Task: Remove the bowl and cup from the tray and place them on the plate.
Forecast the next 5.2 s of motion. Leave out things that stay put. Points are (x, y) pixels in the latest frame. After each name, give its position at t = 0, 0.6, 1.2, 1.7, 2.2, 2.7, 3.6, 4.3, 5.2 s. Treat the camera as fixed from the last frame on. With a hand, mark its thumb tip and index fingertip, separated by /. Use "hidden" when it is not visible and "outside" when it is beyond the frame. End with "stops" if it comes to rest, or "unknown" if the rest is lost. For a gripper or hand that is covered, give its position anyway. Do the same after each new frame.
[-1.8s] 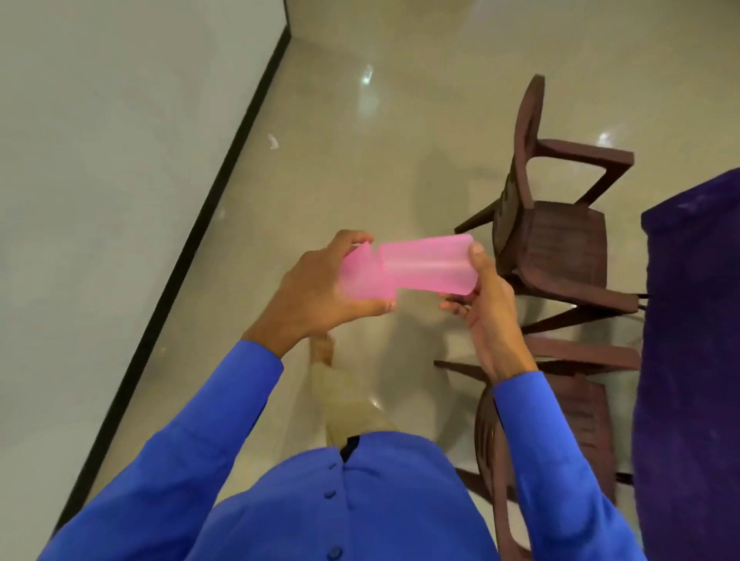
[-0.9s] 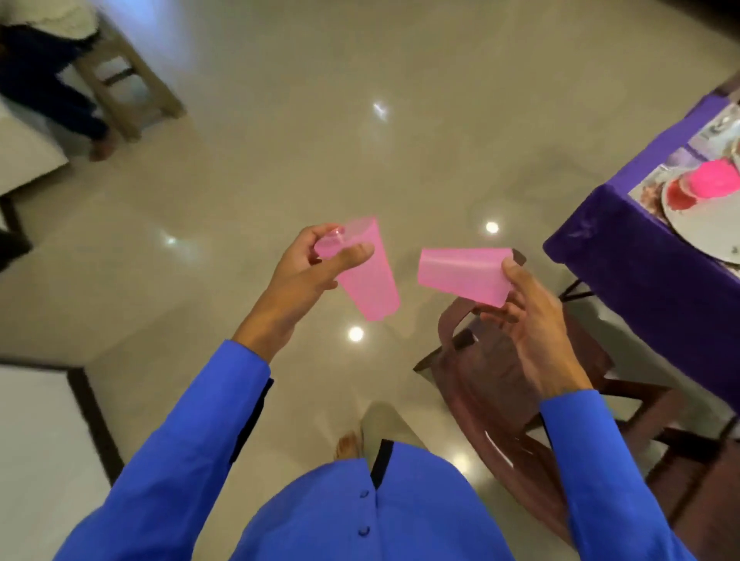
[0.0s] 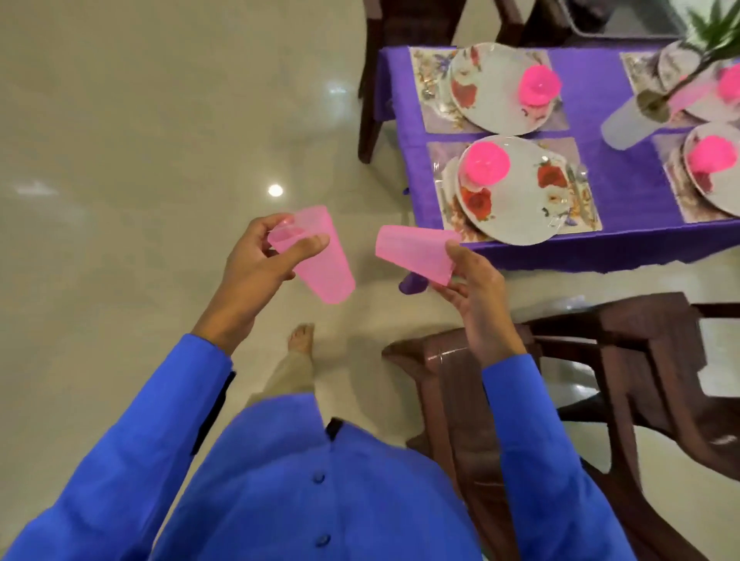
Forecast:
pink plastic cup: (419, 251) (616, 114) (594, 124) (581, 133) stops
pink plastic cup: (314, 254) (443, 25) (464, 3) (455, 17) (473, 16) (495, 59) (448, 89) (441, 87) (439, 96)
left hand: (320, 236)/(296, 215) (457, 4)/outside outside outside/(447, 1) (487, 2)/outside outside outside outside outside
right hand: (453, 248)/(449, 249) (638, 66)/(657, 107) (601, 95)/(627, 108) (581, 114)/(615, 112) (484, 27)/(504, 3) (482, 67)/(513, 44) (439, 111)/(477, 73) (431, 77)/(455, 77) outside

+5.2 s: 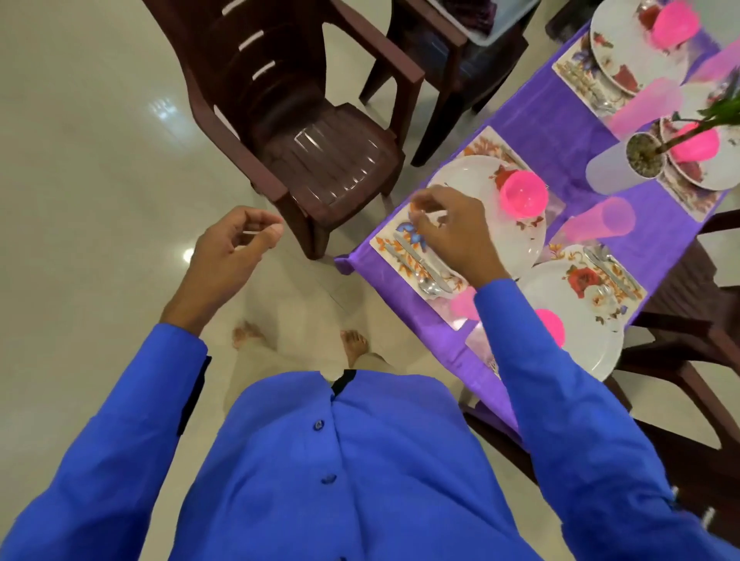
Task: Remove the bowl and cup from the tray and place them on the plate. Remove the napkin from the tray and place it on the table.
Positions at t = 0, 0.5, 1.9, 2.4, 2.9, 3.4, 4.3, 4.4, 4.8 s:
left hand: (275, 226)/(278, 220) outside outside outside outside outside outside outside outside
right hand: (417, 212)/(414, 202) (15, 40)/(23, 36) outside outside outside outside/(460, 5) outside outside outside

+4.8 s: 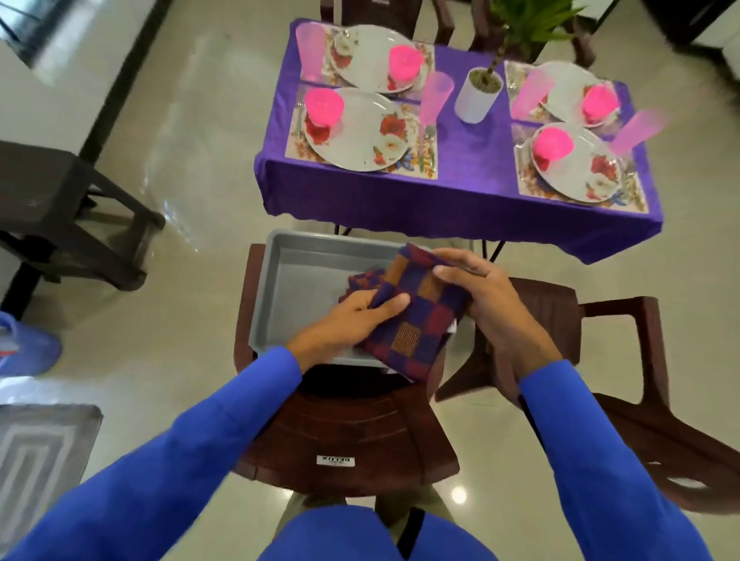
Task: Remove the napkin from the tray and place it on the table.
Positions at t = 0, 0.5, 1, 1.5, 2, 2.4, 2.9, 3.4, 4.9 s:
checkered folded napkin: (414, 312) (455, 286) (517, 203) (500, 158) (491, 165) stops
checkered folded napkin: hidden (366, 311) (366, 311) (366, 311) (366, 311) (366, 311) (358, 321) (364, 288) (477, 184)
left hand: (405, 300)/(414, 308) (451, 290)/(450, 278) (504, 219)/(497, 207) (486, 164)/(485, 156) (475, 179)/(473, 173) (368, 279)/(372, 276) (353, 331)/(341, 326) (364, 290)/(363, 285) (476, 174)/(468, 174)
right hand: (436, 272)/(432, 258) (479, 308)/(474, 298) (538, 217)/(540, 206) (514, 172)/(511, 170) (512, 187)/(518, 178) (409, 301)/(404, 299) (368, 320)/(377, 311) (377, 276)/(372, 277) (503, 154)/(496, 151)

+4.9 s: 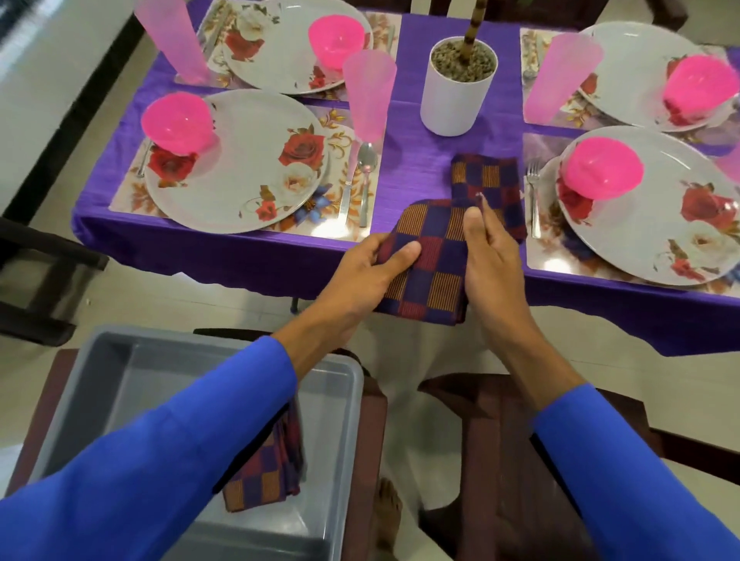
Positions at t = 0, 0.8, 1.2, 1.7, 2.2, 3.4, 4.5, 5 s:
checkered folded napkin: (428, 261) (423, 170) (419, 189) (412, 188) stops
checkered folded napkin: (259, 468) (259, 468) (259, 468) (259, 468) (259, 468) (18, 518) outside outside
left hand: (416, 247)/(410, 240) (396, 174)/(395, 183) (392, 210)/(381, 219) (374, 213)/(364, 225) (207, 412)/(210, 427) outside outside outside
right hand: (473, 207)/(467, 195) (444, 144)/(447, 133) (445, 165)/(452, 157) (476, 160)/(464, 148) (319, 410)/(319, 410) outside outside outside

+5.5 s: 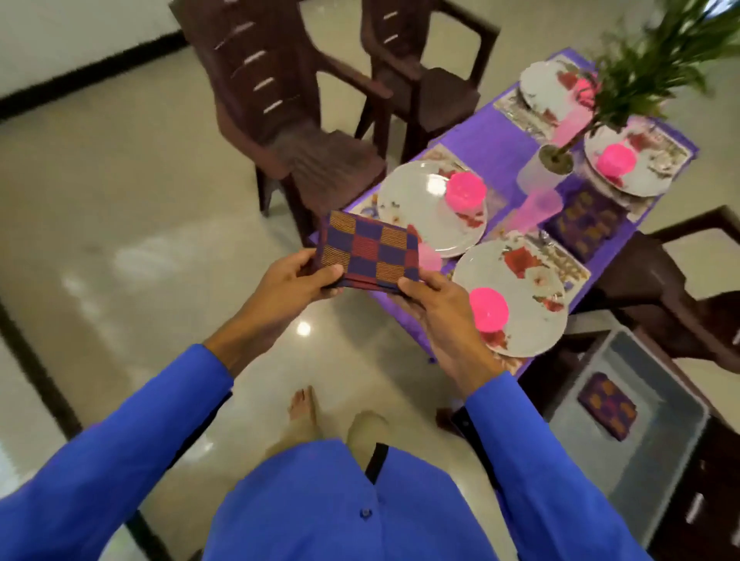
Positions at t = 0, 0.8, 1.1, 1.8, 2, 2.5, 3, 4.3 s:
checkered folded napkin: (367, 251) (464, 73) (476, 95) (504, 134) stops
checkered folded napkin: (607, 405) (607, 405) (607, 405) (607, 405) (607, 405) (607, 405) (607, 405) (622, 398)
left hand: (339, 270)/(343, 259) (435, 72)/(442, 71) (451, 95)/(460, 94) (486, 126)/(480, 127) (485, 118)/(482, 117) (469, 117)/(470, 116) (466, 112)/(467, 115) (630, 314)/(628, 315)
right hand: (399, 284)/(399, 273) (480, 93)/(485, 89) (495, 95)/(497, 100) (509, 150)/(517, 154) (509, 151)/(518, 153) (502, 138)/(510, 147) (516, 143)/(514, 142) (631, 405)/(636, 411)

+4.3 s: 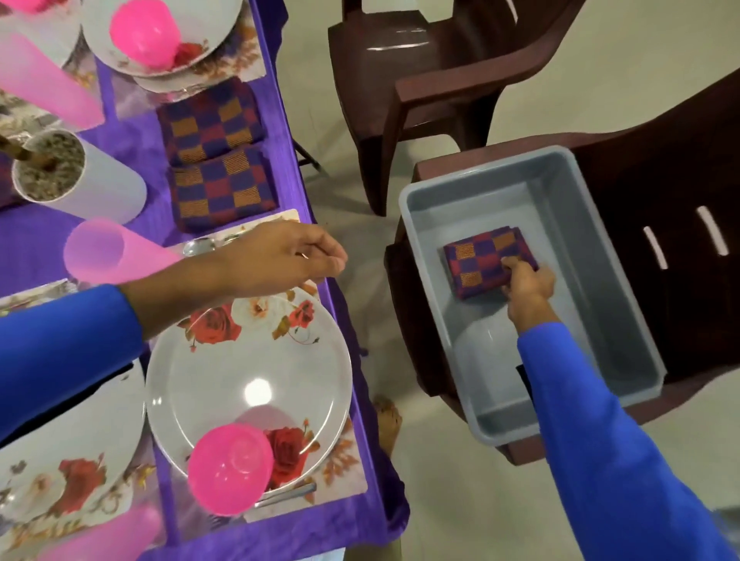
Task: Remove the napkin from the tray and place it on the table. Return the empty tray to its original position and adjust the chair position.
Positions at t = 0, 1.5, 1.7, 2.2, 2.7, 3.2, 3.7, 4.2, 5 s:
checkered folded napkin: (488, 261) outside (31, 239) (40, 249) (35, 250) (35, 250) (35, 250) (35, 250) hidden
gray plastic tray: (530, 289) (530, 289) (530, 289) (530, 289) (530, 289) (530, 289) (530, 289) (530, 289) (494, 274)
left hand: (342, 262)/(348, 259) outside outside outside outside outside outside outside (500, 422)/(460, 423)
right hand: (503, 260)/(513, 257) outside (27, 251)/(22, 251) (63, 246)/(61, 251) outside outside outside outside (621, 301)/(619, 272)

